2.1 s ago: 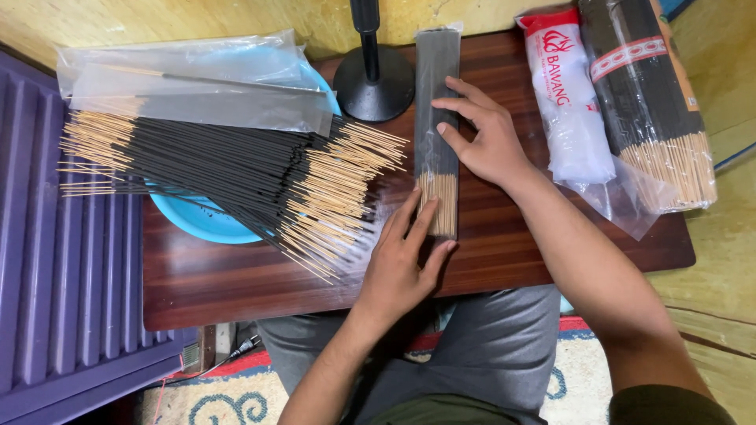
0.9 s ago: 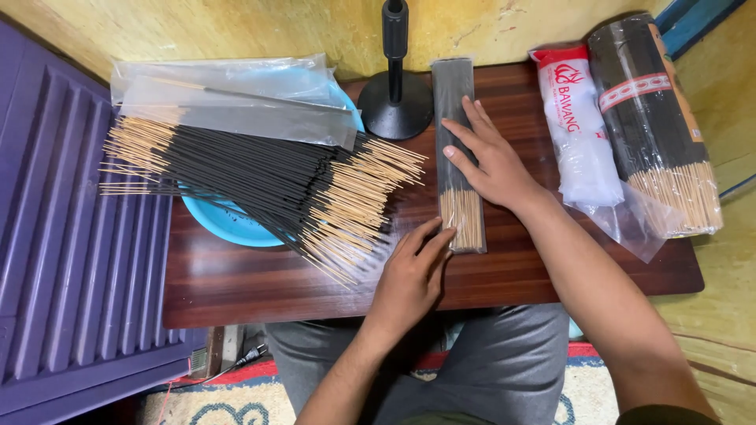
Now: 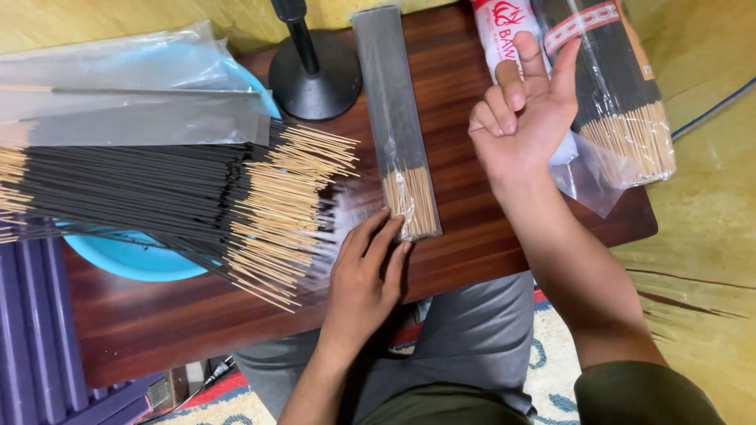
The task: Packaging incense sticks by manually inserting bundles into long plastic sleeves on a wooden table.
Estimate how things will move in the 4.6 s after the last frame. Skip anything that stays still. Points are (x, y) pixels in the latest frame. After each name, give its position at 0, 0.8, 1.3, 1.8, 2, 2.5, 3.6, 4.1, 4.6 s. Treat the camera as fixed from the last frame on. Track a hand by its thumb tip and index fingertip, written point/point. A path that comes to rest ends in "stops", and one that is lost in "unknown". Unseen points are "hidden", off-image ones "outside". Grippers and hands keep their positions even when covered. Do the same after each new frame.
left hand: (405, 246)/(402, 220) (466, 264)/(455, 210) (509, 230)/(464, 150) (422, 214)/(441, 191) (439, 215)/(442, 215) (401, 215)/(412, 208) (436, 207)/(405, 166) (442, 211)/(403, 166) (446, 214)/(402, 171)
right hand: (575, 48)/(519, 39) (567, 71)/(484, 57) (595, 70)/(506, 42) (623, 58)/(535, 31) (627, 51)/(556, 28) (655, 71)/(557, 56) (382, 142)/(364, 112) (381, 141)/(364, 104) (383, 129)/(373, 86)

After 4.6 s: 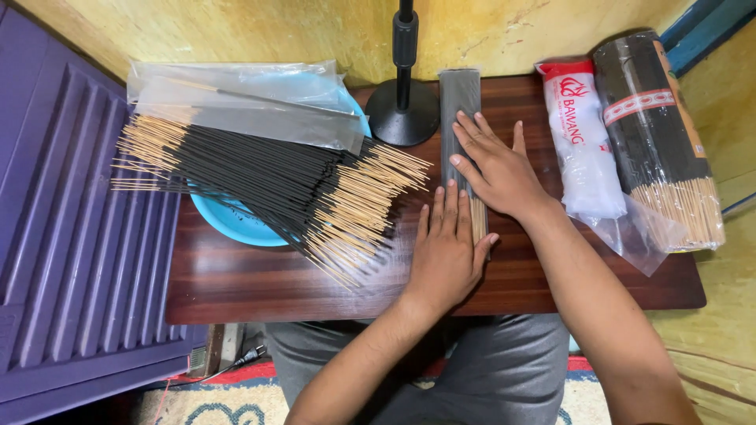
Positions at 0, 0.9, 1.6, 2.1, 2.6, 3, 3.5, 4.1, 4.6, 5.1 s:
left hand: (496, 237)/(463, 195) (481, 265)/(465, 208) (478, 260)/(467, 201) (478, 261)/(466, 201) (474, 258)/(466, 211) (474, 256)/(464, 214) (473, 253)/(461, 214) (471, 251)/(461, 204) stops
right hand: (454, 159)/(452, 125) (481, 156)/(454, 136) (484, 159)/(453, 148) (485, 162)/(450, 147) (487, 163)/(451, 150) (486, 163)/(451, 151) (485, 162)/(450, 146) (489, 169)/(447, 145) stops

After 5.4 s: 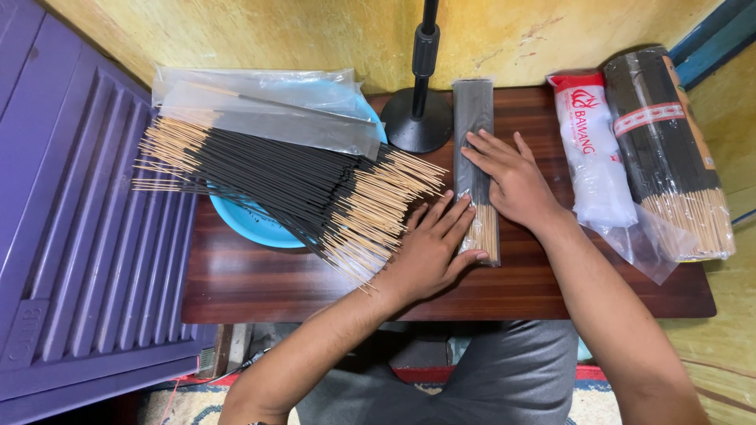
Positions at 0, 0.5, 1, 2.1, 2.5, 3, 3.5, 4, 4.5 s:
single black incense stick: hidden hidden hidden (268, 264) (291, 255) (311, 244) (339, 280) (437, 255) (477, 258)
left hand: (485, 256)/(474, 209) (486, 256)/(473, 209) (481, 268)/(473, 228) (288, 310)/(295, 322) (312, 274)/(321, 284) (344, 259)/(356, 271) (381, 309)/(382, 332) (466, 334)/(457, 344) (481, 327)/(469, 341)

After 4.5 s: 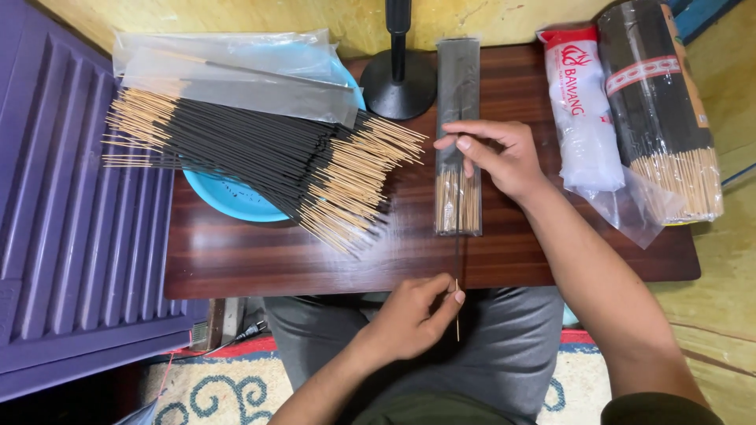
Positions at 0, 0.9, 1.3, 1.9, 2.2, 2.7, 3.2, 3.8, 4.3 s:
single black incense stick: (457, 224) (443, 238) (434, 242) (410, 321) (406, 326) (415, 299) (448, 271) (452, 238) (452, 218)
left hand: (461, 293)/(450, 307) (443, 256)/(445, 256) (429, 271)/(432, 275) (400, 348)/(397, 357) (393, 358)/(393, 368) (404, 334)/(408, 334) (444, 303)/(447, 301) (454, 262)/(449, 260) (456, 233)/(449, 236)
right hand: (461, 142)/(447, 128) (450, 152)/(440, 144) (451, 152)/(445, 113) (455, 205)/(446, 187) (449, 196)/(441, 185) (451, 164)/(442, 163) (453, 154)/(445, 153) (450, 161)/(444, 152) (453, 164)/(445, 153)

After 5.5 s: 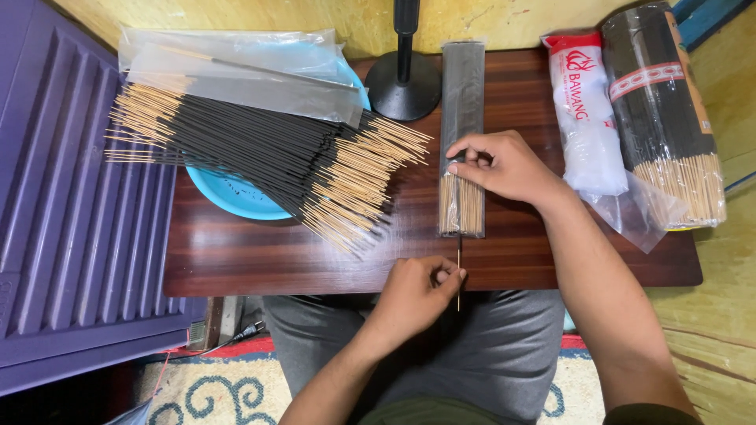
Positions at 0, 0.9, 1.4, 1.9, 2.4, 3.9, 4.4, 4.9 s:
single black incense stick: (458, 203) (459, 180) (457, 164) hidden hidden hidden hidden hidden
left hand: (460, 274)/(458, 277) (464, 293)/(455, 271) (456, 259)/(450, 246) (456, 238)/(447, 222) (456, 235)/(448, 217) (477, 232)/(482, 209) (483, 234)/(498, 204) (483, 234)/(487, 216)
right hand: (456, 169)/(448, 157) (454, 167)/(447, 157) (454, 167)/(447, 157) (453, 167)/(447, 159) (454, 167)/(448, 158) (471, 124)/(469, 119) stops

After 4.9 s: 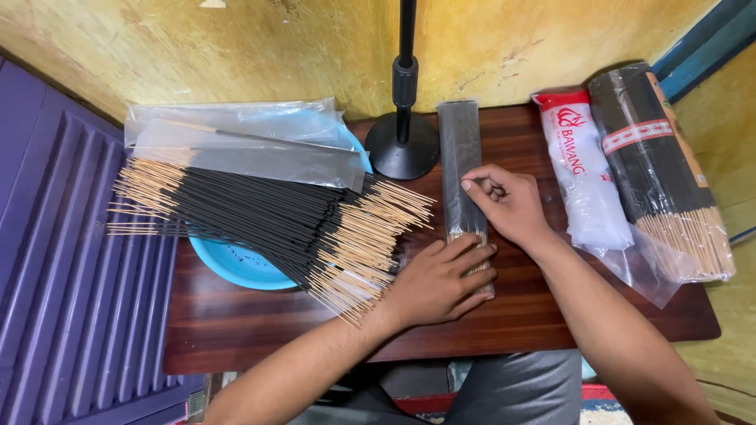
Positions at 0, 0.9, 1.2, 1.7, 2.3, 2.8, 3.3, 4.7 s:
left hand: (492, 295)/(494, 275) (479, 293)/(493, 275) (478, 292)/(490, 277) (473, 292)/(488, 277) (483, 296)/(490, 288) (498, 294)/(495, 279) (495, 293)/(493, 291) (218, 279)/(235, 243)

